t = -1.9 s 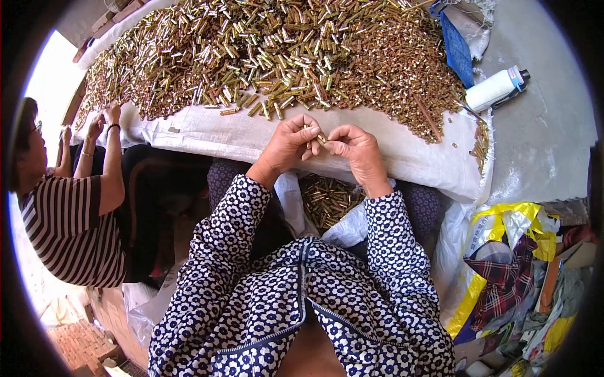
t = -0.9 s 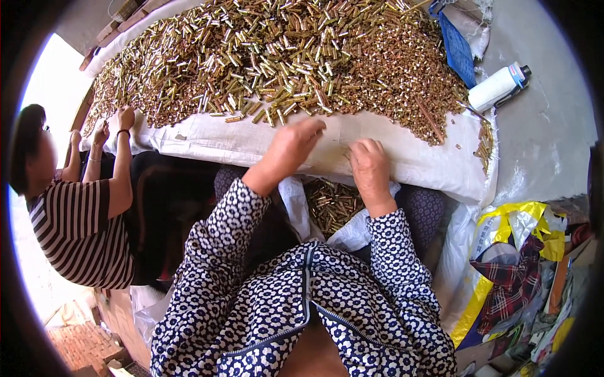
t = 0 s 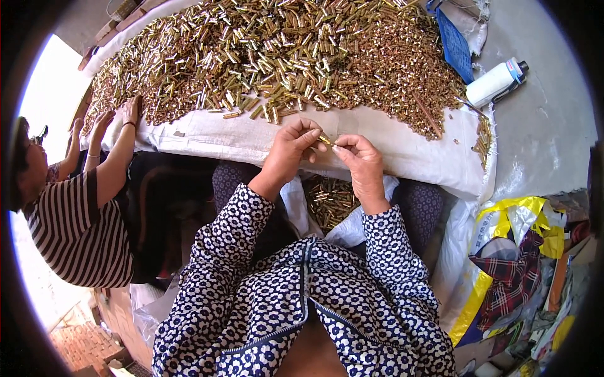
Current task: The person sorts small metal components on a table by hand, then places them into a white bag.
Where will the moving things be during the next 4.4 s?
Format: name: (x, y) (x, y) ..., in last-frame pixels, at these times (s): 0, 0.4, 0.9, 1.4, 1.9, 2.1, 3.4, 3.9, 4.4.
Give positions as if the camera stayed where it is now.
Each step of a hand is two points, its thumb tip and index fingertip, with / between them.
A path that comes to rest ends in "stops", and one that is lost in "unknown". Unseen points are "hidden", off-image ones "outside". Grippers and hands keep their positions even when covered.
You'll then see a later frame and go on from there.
brass metal sleeve: (325, 139) (327, 140) (338, 144) (328, 140) hidden hidden hidden hidden hidden
left hand: (317, 130)/(319, 130) (317, 130)/(320, 133) (337, 144)/(332, 138) (325, 130)/(328, 131) (321, 106)/(323, 101) (316, 104)/(318, 103) (319, 146)/(319, 144) (317, 143)/(318, 140) (338, 154)/(340, 150)
right hand: (337, 148)/(337, 142) (337, 147)/(338, 143) (344, 153)/(344, 152) (422, 140)/(430, 129) (376, 127)/(375, 120) (377, 126)/(375, 121) (336, 147)/(338, 141) (332, 149)/(333, 145) (351, 153)/(347, 148)

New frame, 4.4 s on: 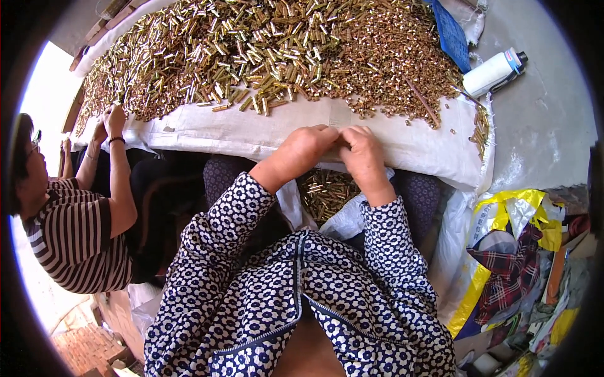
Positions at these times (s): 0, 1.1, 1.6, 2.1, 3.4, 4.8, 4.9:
left hand: (332, 145)/(333, 141) (289, 112)/(284, 101) (304, 126)/(303, 127) (313, 128)/(313, 130) (299, 111)/(299, 106) (298, 124)/(303, 125) (300, 124)/(304, 126)
right hand: (345, 144)/(341, 139) (356, 130)/(354, 125) (324, 141)/(325, 135) (330, 140)/(330, 137) (355, 115)/(355, 110) (322, 137)/(324, 135) (323, 139)/(323, 132)

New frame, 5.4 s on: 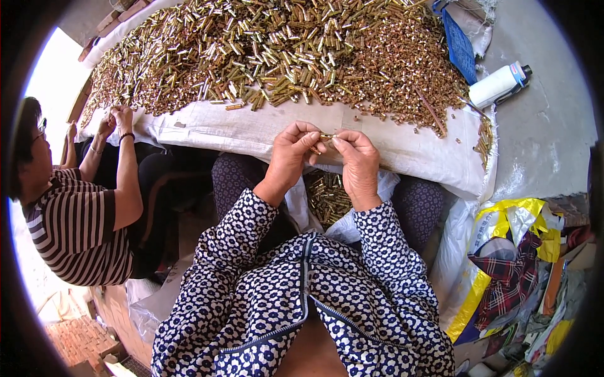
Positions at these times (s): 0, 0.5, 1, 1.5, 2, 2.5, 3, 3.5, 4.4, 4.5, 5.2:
brass metal sleeve: hidden hidden hidden hidden hidden (319, 124) (326, 138) hidden hidden hidden hidden
left hand: (314, 132)/(317, 132) (319, 130)/(321, 130) (338, 141)/(338, 136) (322, 137)/(323, 140) (311, 98)/(312, 98) (315, 129)/(316, 124) (323, 142)/(324, 137) (333, 148)/(335, 142) (310, 104)/(308, 100) (311, 107)/(309, 102) (309, 119)/(310, 123)
right hand: (337, 140)/(338, 135) (339, 139)/(338, 135) (359, 125)/(359, 116) (356, 124)/(355, 121) (358, 127)/(359, 126) (342, 138)/(343, 132) (336, 142)/(336, 137) (348, 145)/(346, 138) (380, 116)/(379, 114) (381, 117)/(380, 114) (329, 135)/(330, 129)

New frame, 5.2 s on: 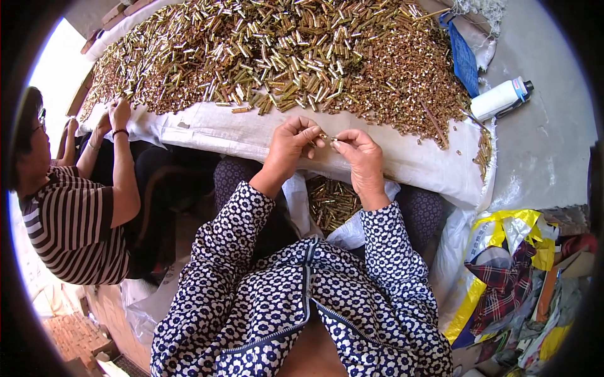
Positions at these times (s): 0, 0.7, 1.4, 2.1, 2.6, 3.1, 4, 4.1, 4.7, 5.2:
brass metal sleeve: (323, 135) (331, 140) (332, 145) (333, 149) hidden hidden hidden hidden hidden hidden
left hand: (316, 126)/(317, 130) (323, 132)/(323, 134) (347, 149)/(346, 146) (331, 139)/(331, 144) (327, 147)/(327, 143) (328, 108)/(329, 96) (325, 139)/(327, 139) (331, 145)/(329, 142) (338, 154)/(344, 148) (323, 126)/(327, 134)
right hand: (335, 143)/(337, 138) (339, 145)/(339, 139) (368, 125)/(368, 118) (368, 130)/(368, 127) (368, 134)/(370, 134) (370, 132)/(369, 130) (338, 152)/(339, 146) (340, 153)/(341, 147) (369, 121)/(370, 120) (363, 129)/(363, 124)

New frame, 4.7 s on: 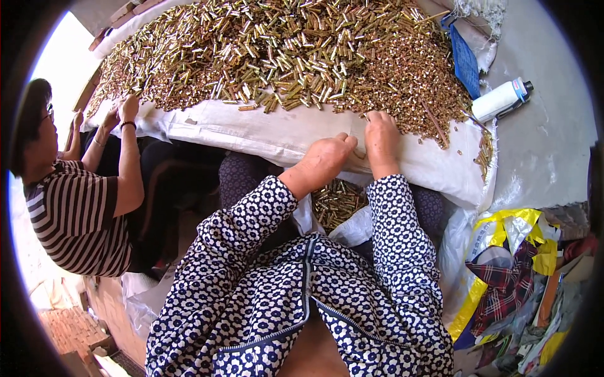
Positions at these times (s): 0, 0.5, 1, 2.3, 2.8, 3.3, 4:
left hand: (340, 153)/(346, 146) (325, 124)/(328, 133) (310, 105)/(316, 102) (339, 151)/(340, 146) (337, 156)/(340, 149) (309, 96)/(308, 88) (321, 131)/(321, 133)
right hand: (370, 121)/(371, 120) (365, 128)/(364, 123) (364, 131)/(363, 124) (352, 152)/(351, 147) (377, 126)/(379, 120) (378, 126)/(377, 121) (339, 147)/(338, 145)

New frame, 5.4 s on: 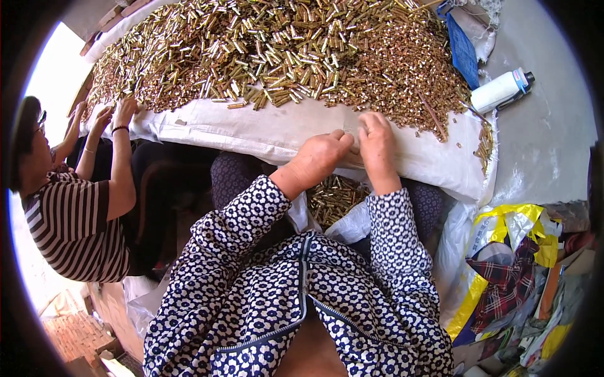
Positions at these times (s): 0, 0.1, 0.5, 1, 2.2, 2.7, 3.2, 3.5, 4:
brass metal sleeve: hidden hidden hidden hidden hidden hidden hidden (296, 114) (317, 137)
left hand: (336, 152)/(345, 143) (337, 148)/(344, 141) (290, 103)/(294, 100) (305, 120)/(305, 116) (317, 139)/(317, 135) (334, 150)/(340, 144) (303, 129)/(304, 123) (287, 115)/(286, 113) (313, 142)/(313, 138)
right hand: (361, 129)/(360, 121) (363, 120)/(365, 113) (360, 113)/(362, 107) (351, 132)/(348, 128) (330, 142)/(329, 140) (361, 119)/(361, 113) (362, 114)/(363, 109) (365, 116)/(364, 114) (331, 141)/(330, 137)

